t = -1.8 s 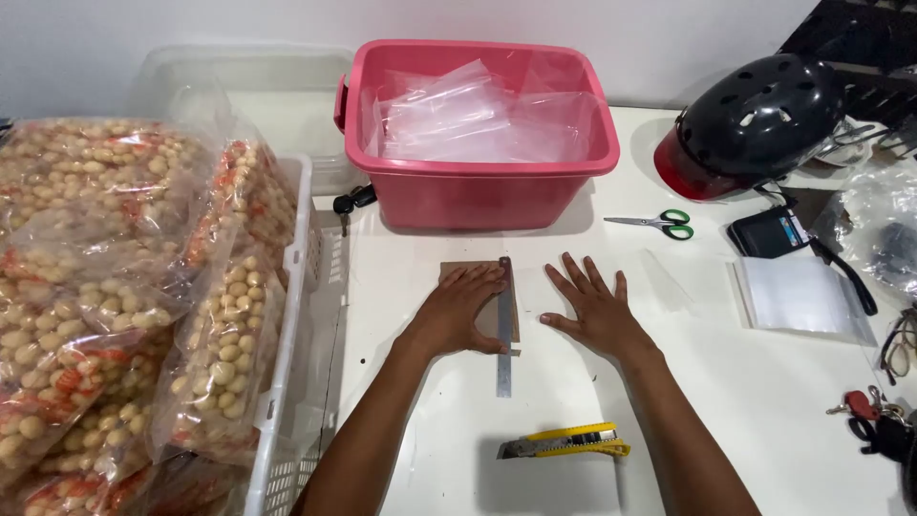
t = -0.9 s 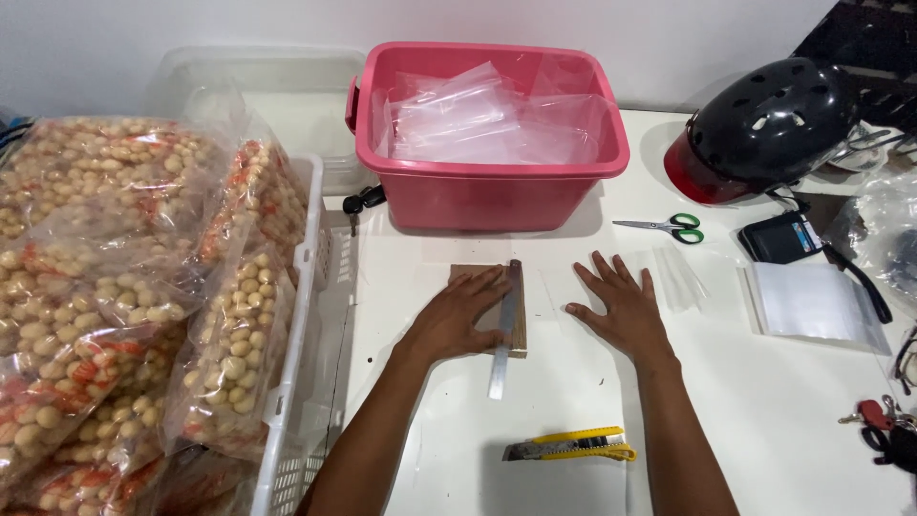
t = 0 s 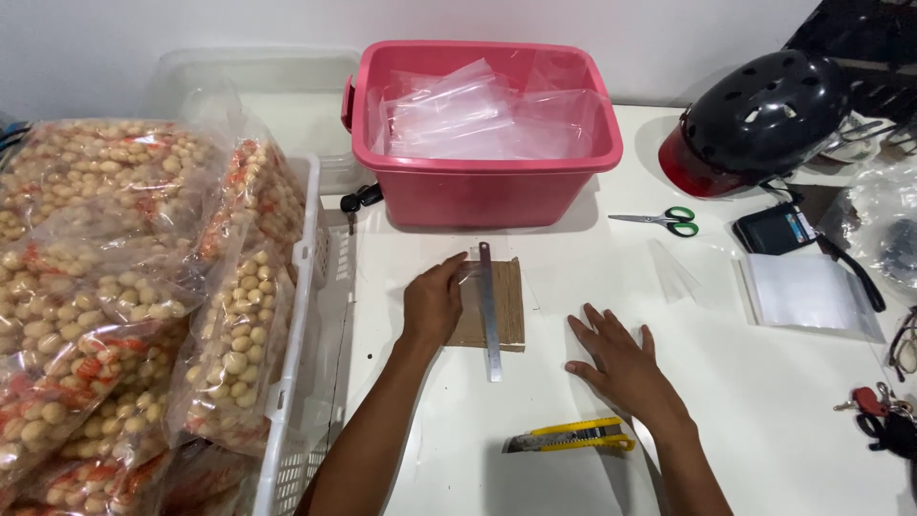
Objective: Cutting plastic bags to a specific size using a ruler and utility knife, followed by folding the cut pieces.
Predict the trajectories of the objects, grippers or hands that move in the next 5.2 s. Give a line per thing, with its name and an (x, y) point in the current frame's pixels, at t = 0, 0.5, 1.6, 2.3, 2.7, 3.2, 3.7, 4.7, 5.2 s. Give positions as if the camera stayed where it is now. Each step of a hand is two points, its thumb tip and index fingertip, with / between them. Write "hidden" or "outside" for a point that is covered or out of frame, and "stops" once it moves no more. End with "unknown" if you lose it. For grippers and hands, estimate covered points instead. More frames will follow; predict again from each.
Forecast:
cut clear plastic bag: (461, 272) (450, 270) (492, 290) (500, 271) (504, 277) (502, 279) (503, 277) (503, 270) (494, 273)
left hand: (454, 281)/(465, 257) (433, 264)/(442, 246) (504, 273)/(489, 232) (469, 259)/(468, 250) (470, 259)/(468, 256) (480, 263)/(469, 264) (463, 265)/(466, 261) (465, 260)/(468, 257) (453, 241)/(454, 226)
right hand: (569, 365)/(569, 321) (515, 347)/(514, 307) (511, 280)/(512, 274) (543, 261)/(550, 264) (542, 266)/(550, 268) (538, 271)/(536, 268) (547, 273)/(541, 265) (546, 265)/(540, 263) (528, 305)/(523, 301)

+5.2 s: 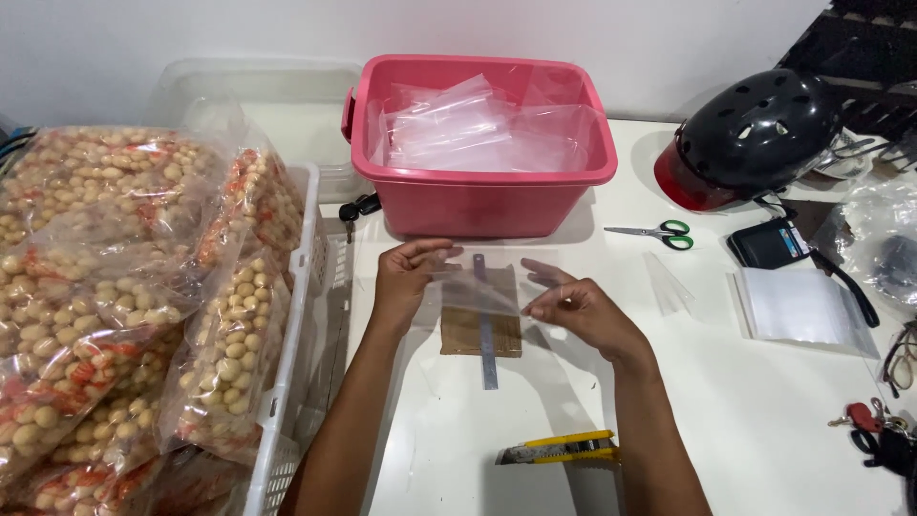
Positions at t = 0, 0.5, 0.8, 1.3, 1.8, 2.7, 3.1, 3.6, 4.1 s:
cut clear plastic bag: (490, 284) (486, 287) (502, 291) (503, 280) (498, 275) (505, 277) (510, 284) (501, 293) (503, 291)
left hand: (451, 252)/(452, 237) (441, 244)/(438, 233) (461, 259)/(456, 239) (478, 273)/(476, 274) (482, 268)/(449, 253) (471, 271)/(453, 242) (485, 282)/(473, 253) (467, 259)/(467, 248) (505, 290)/(517, 282)
right hand: (524, 316)/(519, 313) (569, 268)/(532, 290) (531, 321)/(530, 264) (524, 326)/(536, 247) (535, 286)/(549, 243) (572, 275)/(591, 243) (540, 301)/(567, 234) (531, 301)/(540, 252) (511, 305)/(513, 282)

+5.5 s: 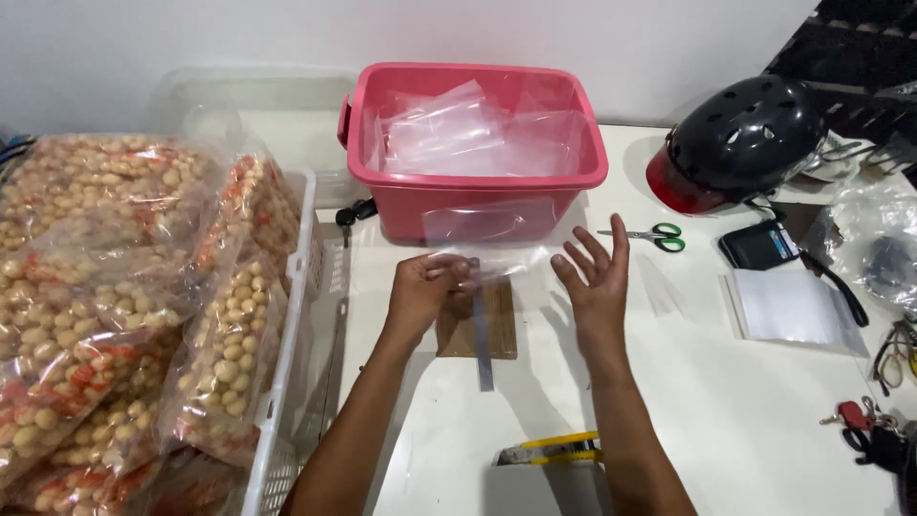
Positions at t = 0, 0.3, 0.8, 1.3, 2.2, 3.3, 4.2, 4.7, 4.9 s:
steel ruler: (480, 324) (480, 324) (480, 324) (480, 324) (480, 324) (480, 324) (480, 324) (485, 353) (492, 418)
yellow utility knife: (559, 450) (559, 450) (559, 450) (559, 450) (559, 450) (559, 450) (647, 416) (658, 423) (658, 423)
cut clear plastic bag: (490, 244) (482, 227) (494, 236) (499, 279) (453, 126) (436, 127) stops
left hand: (471, 266)/(471, 260) (464, 256)/(461, 251) (477, 265)/(477, 257) (465, 272)/(472, 268) (425, 279)/(433, 290) (451, 304)/(458, 289) (453, 313)/(466, 296) stops
right hand: (553, 259)/(617, 220) (471, 300)/(470, 268) (555, 265)/(562, 242) (540, 271)/(546, 260) (499, 90)/(531, 37) (498, 329)/(473, 286) (612, 418)/(625, 364) (498, 458)/(490, 406) outside/(502, 493)

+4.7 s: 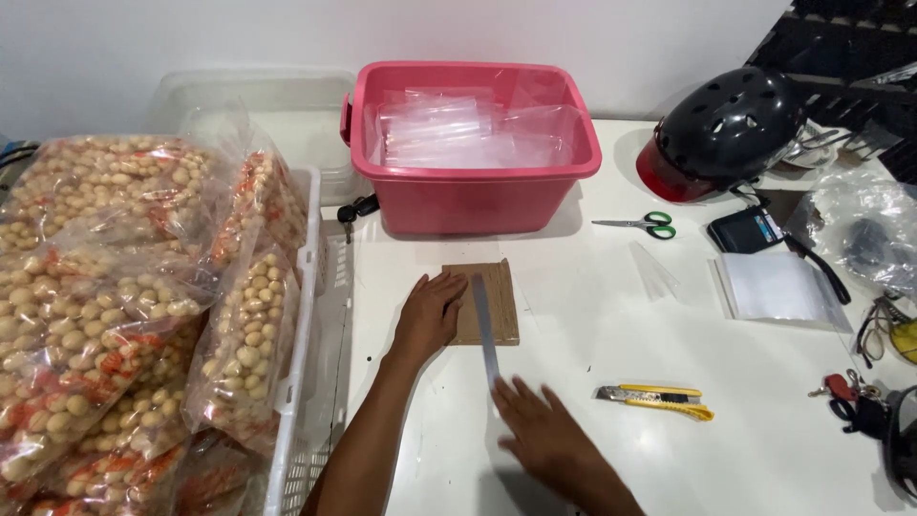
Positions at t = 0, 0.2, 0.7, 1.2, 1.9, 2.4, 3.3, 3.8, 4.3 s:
steel ruler: (487, 341) (495, 405) (499, 428) stops
long clear plastic strip: (630, 280) (630, 280) (630, 280) (612, 281) (568, 292) (559, 293) (557, 293) (552, 291) (539, 291)
folded stack of clear plastic: (779, 290) (779, 290) (779, 290) (779, 290) (750, 287) (744, 285) (742, 285) (739, 285) (727, 285)
left hand: (456, 301)/(465, 280) (456, 302)/(466, 280) (467, 307)/(464, 283) (466, 308)/(464, 284) (439, 270)/(448, 265) (459, 294)/(433, 261) (474, 348)/(436, 271) (475, 345)/(436, 268) (474, 347)/(418, 259)
right hand: (504, 442)/(493, 393) (527, 504)/(507, 477) (545, 397)/(542, 350) (544, 327)/(572, 289) (498, 295)/(498, 286) (527, 306)/(537, 275) (512, 309)/(526, 278) (504, 309)/(514, 278) (482, 311)/(491, 279)

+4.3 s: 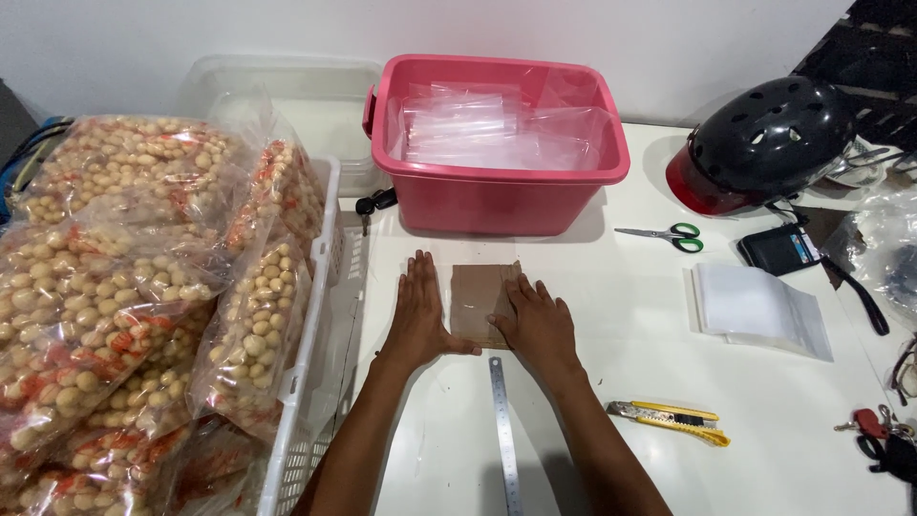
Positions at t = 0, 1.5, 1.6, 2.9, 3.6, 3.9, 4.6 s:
steel ruler: (504, 434) (504, 434) (504, 434) hidden (518, 318) stops
left hand: (485, 350)/(434, 257) (484, 314)/(488, 296) (484, 315)/(488, 297) (491, 315)/(493, 296) (488, 319)/(492, 298) (482, 318)/(493, 304) (512, 327)/(515, 276)
right hand: (495, 314)/(507, 282) (555, 309)/(576, 279) (598, 312)/(620, 286) unknown

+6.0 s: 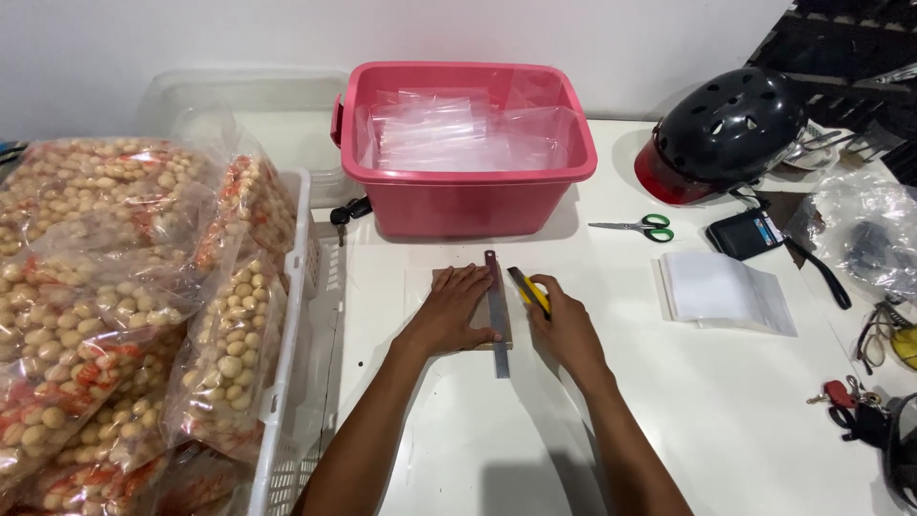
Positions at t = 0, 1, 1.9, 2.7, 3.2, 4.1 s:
yellow utility knife: (539, 297) (514, 279) (532, 355) (512, 284) (503, 282) (539, 450)
right hand: (532, 307)/(534, 282) (517, 290)/(515, 277) (537, 363)/(530, 340) (515, 295)/(514, 274) (510, 295)/(507, 274) (550, 455)/(536, 449)

